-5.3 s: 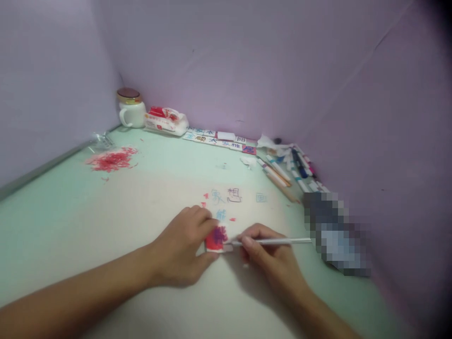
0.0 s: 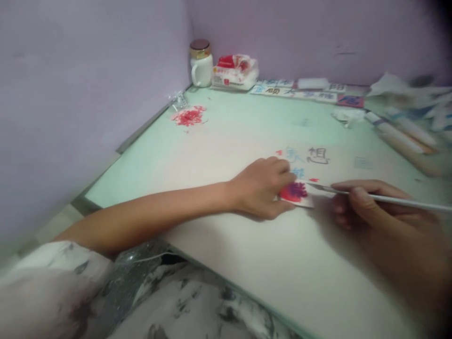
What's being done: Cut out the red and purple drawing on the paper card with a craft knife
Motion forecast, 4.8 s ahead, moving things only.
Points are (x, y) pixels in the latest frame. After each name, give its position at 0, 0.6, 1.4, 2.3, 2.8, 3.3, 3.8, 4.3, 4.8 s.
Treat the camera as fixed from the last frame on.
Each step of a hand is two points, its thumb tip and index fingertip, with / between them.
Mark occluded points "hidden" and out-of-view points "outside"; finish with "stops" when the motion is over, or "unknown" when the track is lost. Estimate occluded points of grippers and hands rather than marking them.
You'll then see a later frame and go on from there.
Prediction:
silver craft knife: (378, 199) (427, 206) (389, 197) (403, 196) (391, 200) (379, 199) (380, 196) (397, 193) (408, 199)
left hand: (295, 205)/(289, 188) (320, 227)/(327, 217) (297, 206)/(298, 189) (291, 203)/(298, 181) (289, 202)/(296, 185) (287, 202)/(295, 186) (289, 204)/(294, 184) (297, 200)/(307, 170) (290, 194)/(304, 181)
right hand: (344, 192)/(336, 191) (342, 189)/(331, 192) (347, 185)/(335, 201) (364, 183)/(349, 199) (354, 188)/(342, 202) (342, 191)/(328, 202) (347, 189)/(333, 201) (364, 180)/(344, 197) (357, 186)/(340, 195)

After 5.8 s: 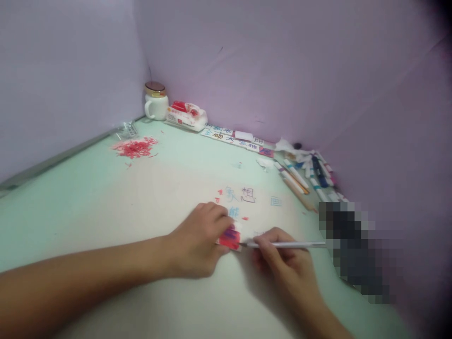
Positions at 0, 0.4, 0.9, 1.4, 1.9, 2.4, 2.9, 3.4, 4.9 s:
silver craft knife: (284, 245) (282, 246) (279, 245) (280, 245) (283, 242) (302, 259) (282, 241) (260, 245) (254, 245)
left hand: (226, 245)/(235, 231) (225, 245)/(235, 231) (225, 245)/(236, 236) (226, 243)/(232, 239) (226, 243)/(231, 239) (235, 254)/(224, 223) (227, 250)/(237, 224) (229, 249)/(232, 231) (229, 246)/(231, 230)
right hand: (256, 234)/(259, 254) (259, 237)/(255, 249) (253, 238)/(251, 253) (254, 238)/(255, 255) (257, 235)/(259, 254) (269, 236)/(264, 224) (277, 239)/(270, 231) (260, 241)/(251, 240) (267, 257)/(251, 251)

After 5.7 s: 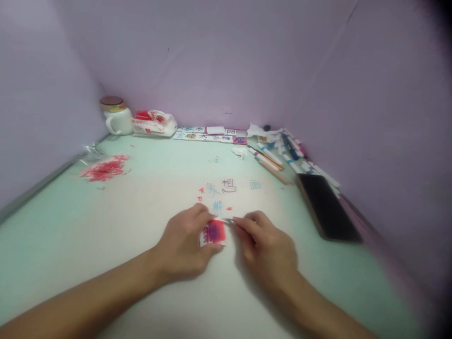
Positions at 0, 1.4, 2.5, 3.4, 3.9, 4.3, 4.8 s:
silver craft knife: (240, 225) (243, 230) (246, 231) (248, 235) stops
right hand: (241, 226)/(233, 219) (237, 225)/(234, 227) (236, 223)/(235, 230) (236, 227)/(237, 236) stops

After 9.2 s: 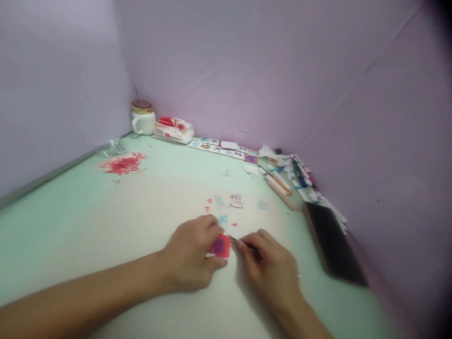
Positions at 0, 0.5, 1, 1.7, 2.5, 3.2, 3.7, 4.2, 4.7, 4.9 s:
silver craft knife: (253, 250) (260, 255) (247, 249) (245, 243) (251, 245) (249, 240) (251, 240) (249, 240) (256, 239) (250, 234)
left hand: (223, 257)/(223, 244) (223, 256)/(225, 241) (223, 260)/(227, 244) (221, 262)/(223, 249) (220, 254)/(221, 236) (220, 249)/(222, 233) (221, 250)/(221, 235) stops
right hand: (241, 241)/(242, 250) (245, 247)/(246, 258) (245, 247)/(232, 244) (246, 246)/(238, 240) (245, 243)/(239, 241) (246, 235)/(241, 237) (245, 237)/(241, 236) (248, 237)/(242, 235) (252, 236)/(248, 234) (254, 237)/(244, 229)

